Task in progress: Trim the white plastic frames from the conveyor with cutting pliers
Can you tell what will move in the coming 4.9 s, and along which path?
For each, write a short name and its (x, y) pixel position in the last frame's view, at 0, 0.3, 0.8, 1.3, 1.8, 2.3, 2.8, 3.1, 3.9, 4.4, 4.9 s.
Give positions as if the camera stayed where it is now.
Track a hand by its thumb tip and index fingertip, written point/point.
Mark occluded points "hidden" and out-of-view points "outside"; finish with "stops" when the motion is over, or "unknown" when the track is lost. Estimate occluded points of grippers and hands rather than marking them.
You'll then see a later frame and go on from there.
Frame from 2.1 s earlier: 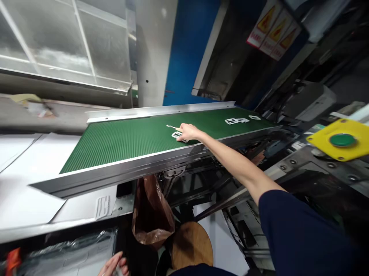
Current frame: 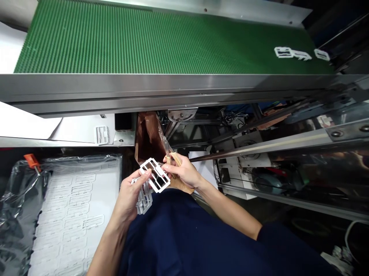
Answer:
cutting pliers with tan handles: (172, 157) (172, 158) (171, 159) (172, 162) (172, 161) (171, 162) (172, 163) (173, 163) (171, 162) (174, 159) (172, 169)
white plastic frame: (155, 175) (155, 176) (155, 177) (157, 179) (156, 178) (155, 179) (158, 178) (158, 179) (158, 181) (170, 168) (170, 169)
stack of white plastic frames: (144, 197) (144, 197) (143, 199) (145, 201) (139, 204) (139, 204) (142, 203) (143, 204) (145, 205) (149, 182) (148, 174)
left hand: (151, 172)/(153, 173) (152, 172)/(153, 173) (151, 173)/(153, 176) (154, 175)/(155, 176) (150, 180)/(148, 184) (150, 181)/(147, 184) (153, 179)/(149, 182) (153, 180)/(152, 182) (154, 182)/(153, 185) (165, 174)/(162, 175) (165, 168)/(157, 171)
right hand: (162, 167)/(165, 161) (162, 169)/(165, 162) (161, 171)/(165, 164) (161, 177)/(165, 165) (160, 175)/(164, 165) (159, 174)/(163, 166) (162, 173)/(166, 167) (162, 174)/(166, 167) (161, 177)/(166, 168) (167, 170)/(166, 168) (169, 178)/(164, 173)

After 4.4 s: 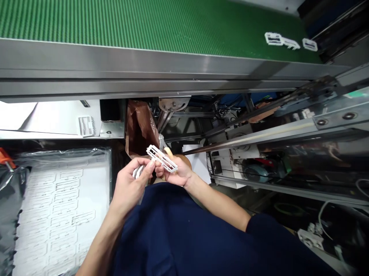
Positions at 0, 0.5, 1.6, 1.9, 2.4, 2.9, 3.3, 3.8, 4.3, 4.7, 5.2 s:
cutting pliers with tan handles: (166, 150) (164, 159) (162, 155) (165, 154) (157, 174) (152, 184) (165, 190) (162, 191) (160, 192) (168, 183) (167, 162)
white plastic frame: (162, 159) (162, 160) (163, 158) (158, 170) (148, 196) (146, 203) (151, 206) (152, 207) (153, 209) (151, 203) (152, 196)
stack of white plastic frames: (138, 173) (138, 165) (131, 158) (130, 164) (116, 199) (115, 204) (126, 205) (130, 201) (132, 200) (130, 197) (140, 186)
left hand: (155, 164)/(153, 165) (156, 159)/(148, 162) (148, 148)/(147, 149) (150, 157)/(152, 158) (137, 191)/(137, 193) (133, 195)/(132, 201) (143, 197)/(141, 204) (147, 193)/(143, 202) (149, 192)/(145, 202) (146, 189)/(148, 193) (151, 181)/(151, 172)
right hand: (159, 161)/(157, 159) (161, 168)/(155, 164) (164, 167)/(159, 163) (155, 169)/(155, 162) (148, 185)/(149, 184) (147, 193)/(147, 189) (179, 191)/(168, 183) (180, 189)/(173, 182) (173, 181)/(173, 191) (183, 178)/(183, 179) (162, 169)/(166, 169)

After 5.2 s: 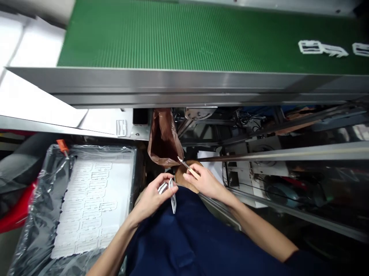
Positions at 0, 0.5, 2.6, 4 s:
cutting pliers with tan handles: (189, 169) (165, 163) (145, 105) (145, 105)
white plastic frame: (173, 199) (153, 176) hidden hidden
stack of white plastic frames: (163, 188) (151, 180) (26, 80) (28, 84)
left hand: (174, 185)/(173, 176) (142, 157)/(153, 158) (10, 68)/(3, 67) (104, 204)/(108, 204)
right hand: (184, 175)/(187, 176) (156, 178)/(162, 172) (112, 139)/(116, 127) (117, 166)/(116, 162)

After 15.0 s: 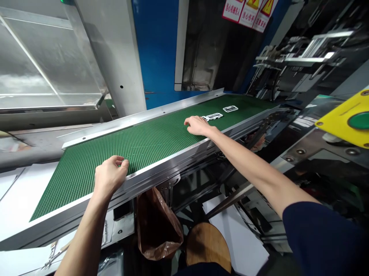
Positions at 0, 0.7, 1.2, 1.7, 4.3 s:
white plastic frame: (203, 119) (196, 118) (191, 117) (191, 166) hidden
left hand: (127, 160)/(125, 162) (124, 161)/(125, 165) (124, 162)/(125, 165) (117, 160)/(120, 157) unknown
right hand: (190, 129)/(184, 126) (199, 126)/(191, 121) (191, 119)/(193, 116) (194, 162)/(196, 165) unknown

